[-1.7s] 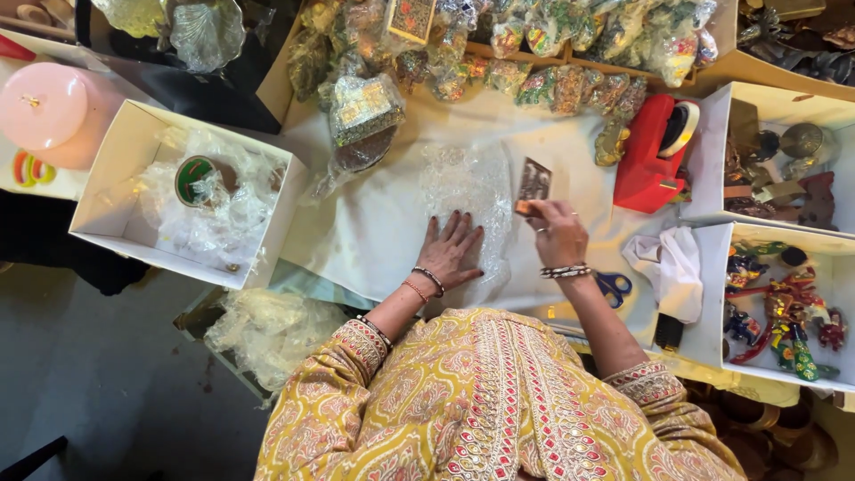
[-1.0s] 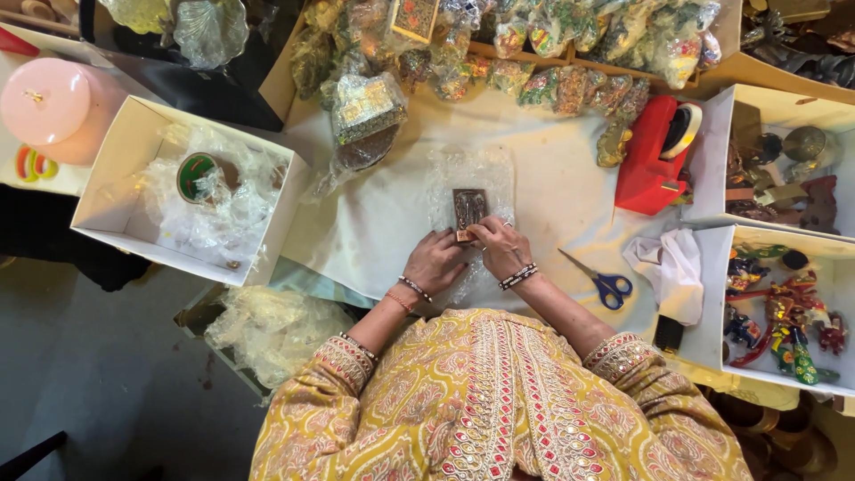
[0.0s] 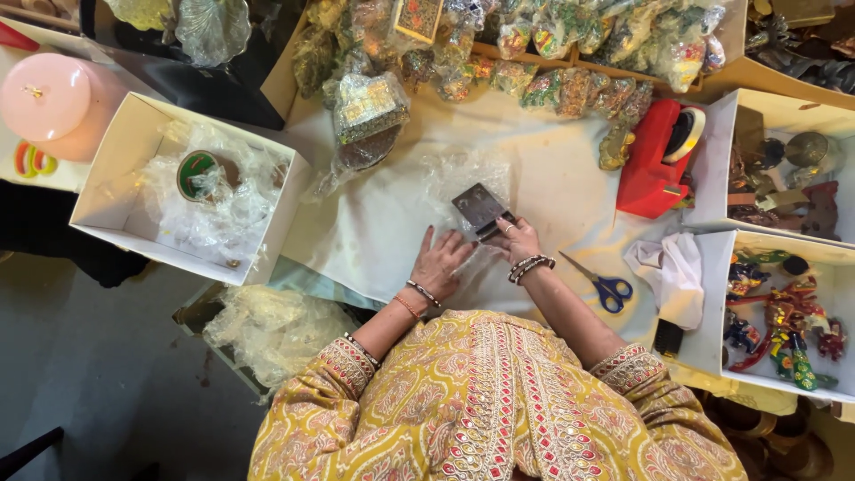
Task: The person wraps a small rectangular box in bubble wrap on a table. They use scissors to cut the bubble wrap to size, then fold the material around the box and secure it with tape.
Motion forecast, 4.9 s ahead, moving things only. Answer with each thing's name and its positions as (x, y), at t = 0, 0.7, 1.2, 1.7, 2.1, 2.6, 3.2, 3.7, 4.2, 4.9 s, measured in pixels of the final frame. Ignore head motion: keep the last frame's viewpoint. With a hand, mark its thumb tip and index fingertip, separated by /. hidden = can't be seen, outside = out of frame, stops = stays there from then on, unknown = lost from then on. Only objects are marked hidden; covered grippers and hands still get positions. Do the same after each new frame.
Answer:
small dark brown rectangular box: (484, 212) (511, 190) (510, 202) (509, 204) (501, 212) (511, 209) stops
clear bubble wrap sheet: (468, 211) (493, 203) (499, 207) (504, 206) (503, 210) (508, 213) (512, 208) (514, 204) stops
left hand: (455, 274)/(471, 244) (501, 300)/(518, 258) (502, 301)/(513, 255) (496, 295)/(507, 257) (492, 291)/(505, 261) (447, 251)/(465, 246) (473, 246)/(471, 239) (497, 195)/(493, 191) (498, 231)/(499, 224) (504, 228)/(513, 215)
right hand: (500, 219)/(502, 217) (521, 209)/(520, 203) (517, 219)/(521, 209) (516, 222)/(518, 220) (518, 227)/(516, 225) (533, 242)/(532, 237) (516, 265)/(516, 240) (537, 226)/(542, 225) (538, 218)/(544, 219) (519, 238)/(517, 219)

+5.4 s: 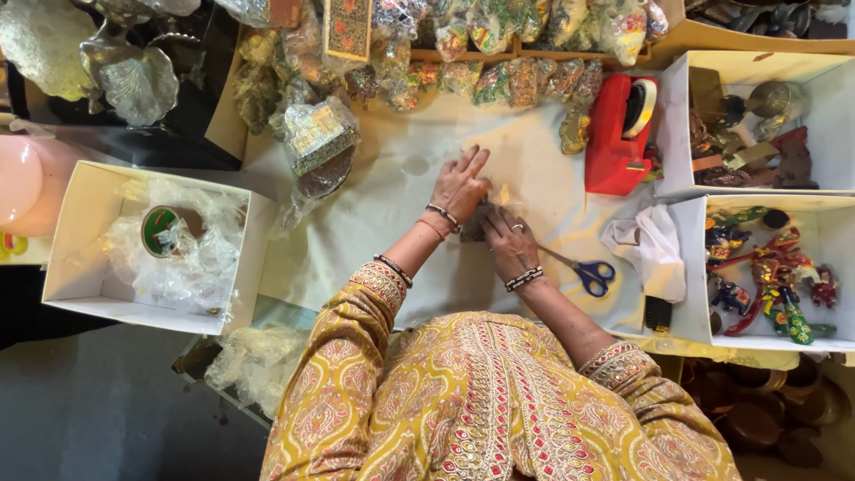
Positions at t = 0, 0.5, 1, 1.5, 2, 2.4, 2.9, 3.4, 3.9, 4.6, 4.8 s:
clear bubble wrap sheet: (490, 202) (482, 201) (473, 202) (472, 205) (485, 207) stops
left hand: (480, 187)/(482, 187) (486, 225)/(480, 227) (478, 245)/(478, 236) (443, 189)/(421, 165) (476, 217)/(481, 214) (484, 240)/(480, 207) (447, 233)/(413, 208) (468, 217)/(462, 215) (488, 233)/(483, 215) (477, 231)/(479, 226) (478, 230)/(478, 227)
right hand: (490, 236)/(483, 215) (496, 239)/(492, 230) (494, 237)/(482, 217) (490, 238)/(482, 227) (495, 242)/(483, 226) (496, 241)/(490, 215) (495, 241)/(479, 223) (497, 247)/(483, 227) (493, 242)/(488, 235) (511, 218)/(513, 216) (498, 219)/(498, 216)

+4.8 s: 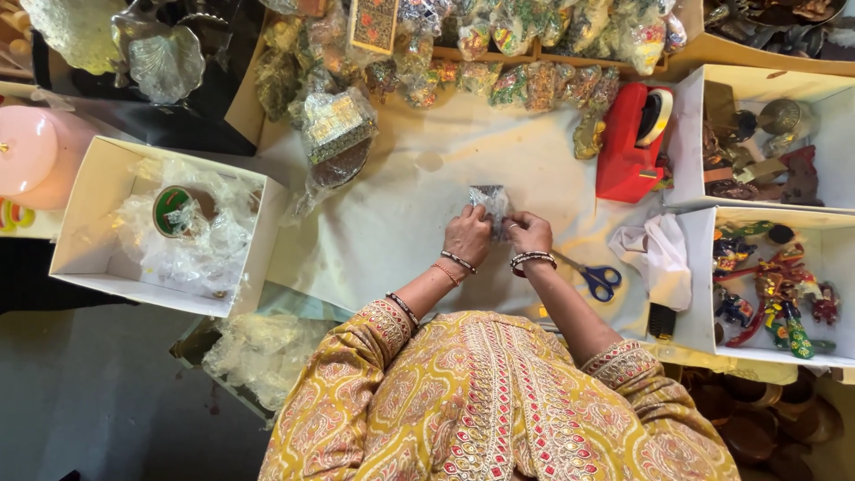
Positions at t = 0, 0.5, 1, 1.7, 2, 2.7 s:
small dark brown rectangular box: (489, 211) (491, 210) (501, 209) (506, 226) stops
clear bubble wrap sheet: (492, 210) (491, 209) (501, 209) (506, 226) stops
left hand: (485, 230)/(486, 227) (511, 235)/(490, 223) (495, 238)/(498, 224) (484, 235)/(498, 230) (493, 233)/(495, 217) (495, 233)/(497, 195)
right hand: (505, 221)/(506, 217) (514, 204)/(501, 216) (517, 218)/(520, 215) (518, 233)/(517, 228) stops

